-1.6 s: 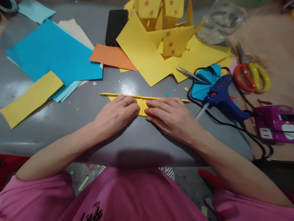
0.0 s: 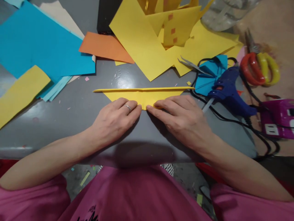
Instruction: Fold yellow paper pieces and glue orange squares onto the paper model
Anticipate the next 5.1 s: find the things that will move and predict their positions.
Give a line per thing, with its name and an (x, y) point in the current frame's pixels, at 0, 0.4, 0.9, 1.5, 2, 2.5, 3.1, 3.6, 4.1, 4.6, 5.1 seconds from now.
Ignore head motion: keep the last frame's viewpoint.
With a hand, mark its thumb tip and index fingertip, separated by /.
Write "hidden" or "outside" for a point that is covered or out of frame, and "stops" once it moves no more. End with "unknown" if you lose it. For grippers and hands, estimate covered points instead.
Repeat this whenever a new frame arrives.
left hand: (133, 111)/(137, 109) (134, 111)/(138, 110) (135, 113)/(142, 110) (136, 114)/(144, 108) (136, 113)/(144, 107) (137, 113)/(144, 107) (136, 111)/(143, 107) (134, 117)/(143, 111) (135, 119)/(147, 110) (136, 119)/(145, 109) (137, 117)/(145, 108)
right hand: (156, 112)/(147, 108) (156, 112)/(146, 107) (159, 112)/(148, 109) (159, 113)/(149, 109) (158, 112)/(149, 108) (155, 113)/(148, 109) (155, 113)/(149, 109) (155, 113)/(148, 109) (153, 116)/(150, 110) (153, 116)/(149, 109) (160, 117)/(164, 100)

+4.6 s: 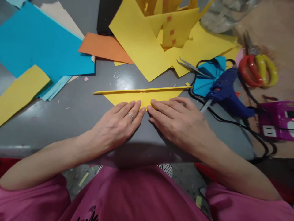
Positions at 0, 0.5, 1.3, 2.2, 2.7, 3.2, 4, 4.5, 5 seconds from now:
folded yellow paper piece: (144, 98) (144, 100) (138, 99) (143, 98) (145, 98) (144, 100) (153, 81) (161, 77) (165, 86)
left hand: (135, 120)/(144, 110) (135, 117)/(144, 108) (124, 121)/(132, 107) (143, 120)/(143, 105) (145, 120)/(144, 104) (138, 89)/(138, 84) (159, 83)/(145, 74) (170, 66)/(155, 79) (168, 85)/(146, 94)
right hand: (151, 116)/(148, 109) (159, 117)/(162, 100) (141, 128)/(141, 106) (147, 123)/(146, 106) (149, 119)/(145, 106) (153, 112)/(150, 103) (185, 92)/(204, 62) (167, 86)/(161, 78) (187, 91)/(202, 73)

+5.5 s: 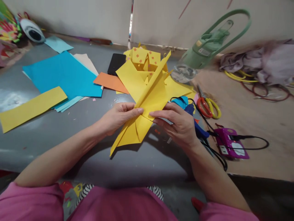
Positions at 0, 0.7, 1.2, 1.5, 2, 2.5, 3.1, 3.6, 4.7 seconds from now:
left hand: (149, 109)/(146, 114) (153, 112)/(150, 114) (152, 112)/(151, 113) (154, 118)/(152, 113) (153, 118)/(150, 114) (152, 115)/(147, 112) (149, 111)/(145, 108) (151, 112)/(144, 110) (148, 114)/(144, 108)
right hand: (152, 118)/(148, 115) (155, 114)/(158, 117) (152, 114)/(156, 116) (152, 114)/(157, 117) (153, 114)/(157, 117) (152, 113)/(153, 117) (158, 107)/(162, 106) (152, 112)/(155, 113) (151, 115)/(156, 117)

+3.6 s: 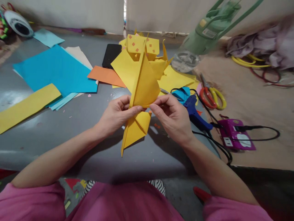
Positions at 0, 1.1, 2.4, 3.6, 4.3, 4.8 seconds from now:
left hand: (148, 105)/(141, 103) (145, 107)/(141, 102) (146, 106)/(143, 104) (147, 107)/(142, 102) (149, 109)/(145, 105) (148, 114)/(145, 108)
right hand: (150, 105)/(153, 107) (148, 109)/(155, 110) (155, 102)/(158, 101) (145, 109)/(150, 109) (150, 105)/(149, 110) (146, 114)/(150, 116)

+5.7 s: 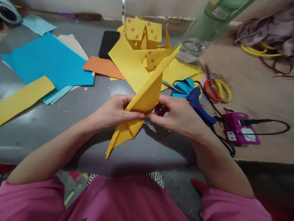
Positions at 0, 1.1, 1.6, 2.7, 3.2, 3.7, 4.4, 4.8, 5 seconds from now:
folded yellow paper piece: (140, 108) (135, 102) (134, 103) (138, 104) (139, 101) (137, 103) (139, 95) stops
left hand: (149, 117)/(147, 109) (148, 103)/(142, 97) (149, 102)/(144, 98) (147, 104)/(144, 104) (144, 103)/(137, 105) (146, 105)/(145, 104) (146, 100)/(144, 100) (147, 100)/(147, 97) (145, 98)/(146, 98)
right hand: (148, 113)/(147, 111) (141, 106)/(148, 108) (141, 104)/(150, 109) (143, 104)/(151, 111) (145, 100)/(154, 108) (142, 102)/(148, 106) (146, 96)/(151, 103) (143, 101)/(148, 101) (144, 101)/(149, 101)

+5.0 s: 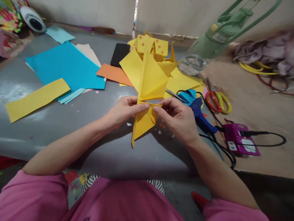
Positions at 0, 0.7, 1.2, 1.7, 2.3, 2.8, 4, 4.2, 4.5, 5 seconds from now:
left hand: (153, 105)/(153, 104) (154, 110)/(152, 109) (149, 109)/(152, 112) (150, 111)/(153, 114) (151, 109)/(150, 113) (153, 106)/(152, 108) (156, 107)/(151, 108) (157, 108)/(152, 108) (157, 110)/(152, 110) (151, 104)/(150, 105)
right hand: (152, 107)/(155, 108) (154, 110)/(154, 111) (153, 112)/(149, 114) (155, 115)/(153, 120) (155, 114)/(152, 117) (154, 110)/(157, 110) (155, 107)/(156, 112) (155, 106)/(157, 113) (153, 109)/(157, 114) (155, 105)/(158, 111)

